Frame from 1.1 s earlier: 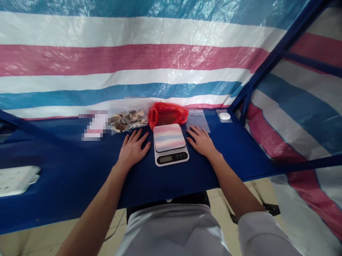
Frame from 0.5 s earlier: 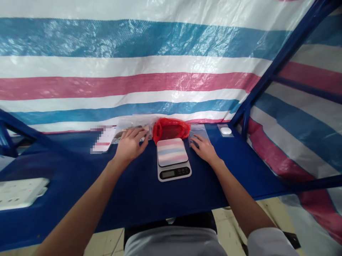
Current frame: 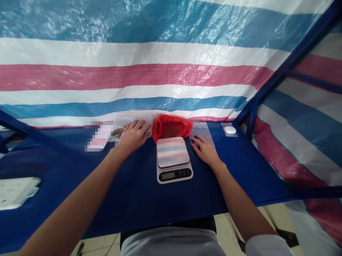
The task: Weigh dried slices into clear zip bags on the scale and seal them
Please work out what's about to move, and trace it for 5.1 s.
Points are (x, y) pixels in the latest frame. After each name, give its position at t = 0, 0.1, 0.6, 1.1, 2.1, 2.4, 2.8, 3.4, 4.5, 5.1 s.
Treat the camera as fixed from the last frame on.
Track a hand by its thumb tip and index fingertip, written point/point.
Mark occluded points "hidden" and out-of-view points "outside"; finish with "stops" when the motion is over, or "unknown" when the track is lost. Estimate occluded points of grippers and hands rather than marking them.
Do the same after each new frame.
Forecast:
clear zip bag: (143, 123) (143, 123) (143, 125) (147, 123) (161, 145) (160, 146) (156, 149) (158, 150) (157, 150) (160, 148)
bunch of dried slices: hidden hidden hidden (140, 132) (150, 150) (151, 151) (148, 157) (150, 157) (149, 157) (151, 153)
left hand: (147, 133)/(151, 125) (146, 133)/(151, 126) (143, 129)/(149, 126) (151, 129)/(153, 124) (150, 147)/(146, 136) (152, 148)/(151, 142) (162, 137)/(161, 145) (162, 141)/(162, 144) (161, 138)/(158, 144) (153, 143)/(149, 144)
right hand: (193, 144)/(191, 139) (193, 145)/(191, 139) (193, 145)/(191, 139) (192, 141)/(187, 136) (174, 143)/(175, 140) (170, 143)/(169, 141) (164, 145)/(160, 145) (162, 144)/(161, 144) (165, 140)/(163, 140) (169, 140)/(167, 140)

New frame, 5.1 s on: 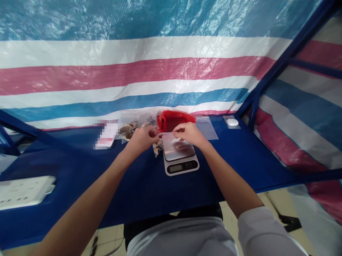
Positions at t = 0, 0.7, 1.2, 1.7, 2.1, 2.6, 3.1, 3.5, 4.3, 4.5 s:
clear zip bag: (165, 142) (164, 123) (167, 108) (172, 111) (170, 112) (170, 113) (170, 112) (171, 110) (167, 108) (167, 108)
bunch of dried slices: (158, 147) (154, 128) (155, 109) (162, 108) (157, 108) (170, 118) (174, 120) (174, 120) (175, 123) (175, 123)
left hand: (158, 138)/(155, 139) (163, 135)/(162, 129) (163, 114)/(161, 114) (168, 111)/(166, 108) (166, 109)/(163, 106) (166, 104)/(165, 108) (163, 107)/(162, 110) (165, 103)/(162, 108) (163, 100)/(159, 105) (161, 99)/(158, 105)
right hand: (174, 134)/(172, 134) (173, 115)/(172, 116) (179, 103)/(176, 105) (180, 108)/(177, 108) (179, 110)/(177, 115) (177, 116)/(176, 118) stops

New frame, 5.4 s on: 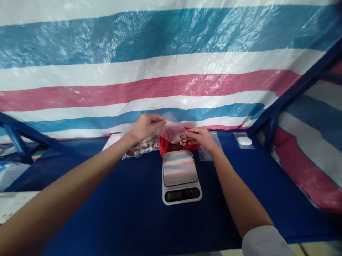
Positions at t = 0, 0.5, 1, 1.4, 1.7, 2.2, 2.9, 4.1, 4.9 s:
clear zip bag: (172, 129) (178, 139) (175, 152) (180, 165) (191, 166) (193, 161) (187, 162) (184, 159) (213, 146)
left hand: (167, 122)/(164, 126) (174, 136)/(173, 138) (166, 144)/(166, 140) (184, 147)/(181, 154) (189, 155)/(185, 158) (188, 150)/(184, 156) (183, 150)/(185, 154) (184, 150)/(186, 152) (206, 147)/(210, 141)
right hand: (185, 133)/(182, 135) (194, 141)/(194, 137) (190, 143)/(190, 138) (185, 146)/(184, 141) (187, 146)/(184, 143) (184, 145)/(182, 145) (177, 144)/(174, 144) (194, 145)/(192, 140) (218, 133)/(217, 133)

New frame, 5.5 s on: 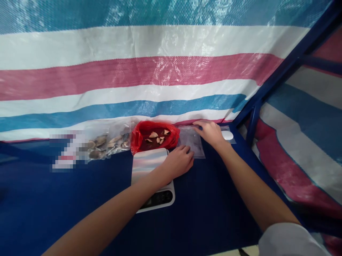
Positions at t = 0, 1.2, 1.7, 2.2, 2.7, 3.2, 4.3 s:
left hand: (194, 159)/(192, 157) (189, 158)/(186, 156) (135, 165)/(140, 157) (128, 173)/(130, 159) (129, 173)/(130, 158) (124, 174)/(127, 163) (128, 145)/(133, 138)
right hand: (195, 127)/(193, 124) (196, 152)/(190, 147) (182, 163)/(179, 157) (179, 167)/(177, 158) (180, 167)/(178, 158) (180, 166)/(176, 157) (180, 155)/(177, 149)

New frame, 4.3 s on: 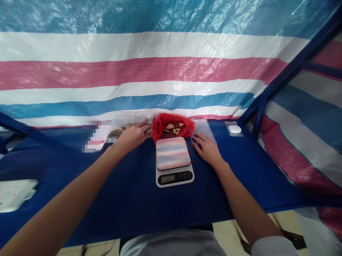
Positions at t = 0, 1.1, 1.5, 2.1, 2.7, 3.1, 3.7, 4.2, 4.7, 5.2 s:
clear zip bag: (142, 123) (139, 122) (155, 133) (156, 143) (161, 145) (159, 146) (157, 146) (155, 149) stops
left hand: (150, 132)/(152, 127) (141, 124)/(138, 120) (152, 138)/(150, 134) (146, 140)/(142, 133) (166, 140)/(165, 140) (165, 141)/(165, 141) (162, 137)/(164, 140) (164, 138)/(162, 141) (164, 139)/(162, 142) (159, 141)/(157, 145)
right hand: (194, 143)/(191, 138) (192, 138)/(186, 134) (173, 132)/(170, 122) (173, 135)/(172, 132) (167, 135)/(165, 131) (168, 130)/(165, 128) (163, 139)/(162, 139) (163, 141)/(161, 142) (165, 141)/(163, 144) (170, 136)/(168, 138)

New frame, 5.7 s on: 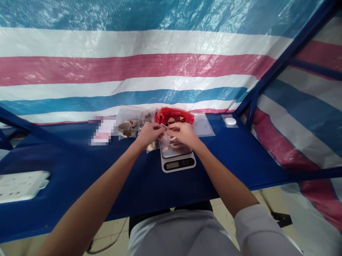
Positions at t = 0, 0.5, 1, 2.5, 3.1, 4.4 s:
clear zip bag: (160, 139) (161, 138) (162, 128) (166, 110) (167, 109) (169, 112)
left hand: (167, 129)/(166, 134) (157, 129)/(157, 126) (161, 136)/(159, 132) (165, 104)/(161, 106) (167, 98)/(165, 103) (166, 100)/(166, 105)
right hand: (167, 132)/(165, 130) (172, 128)/(170, 130) (171, 117)/(169, 118) (178, 108)/(176, 111) (177, 112)/(177, 114) (179, 116)/(177, 116)

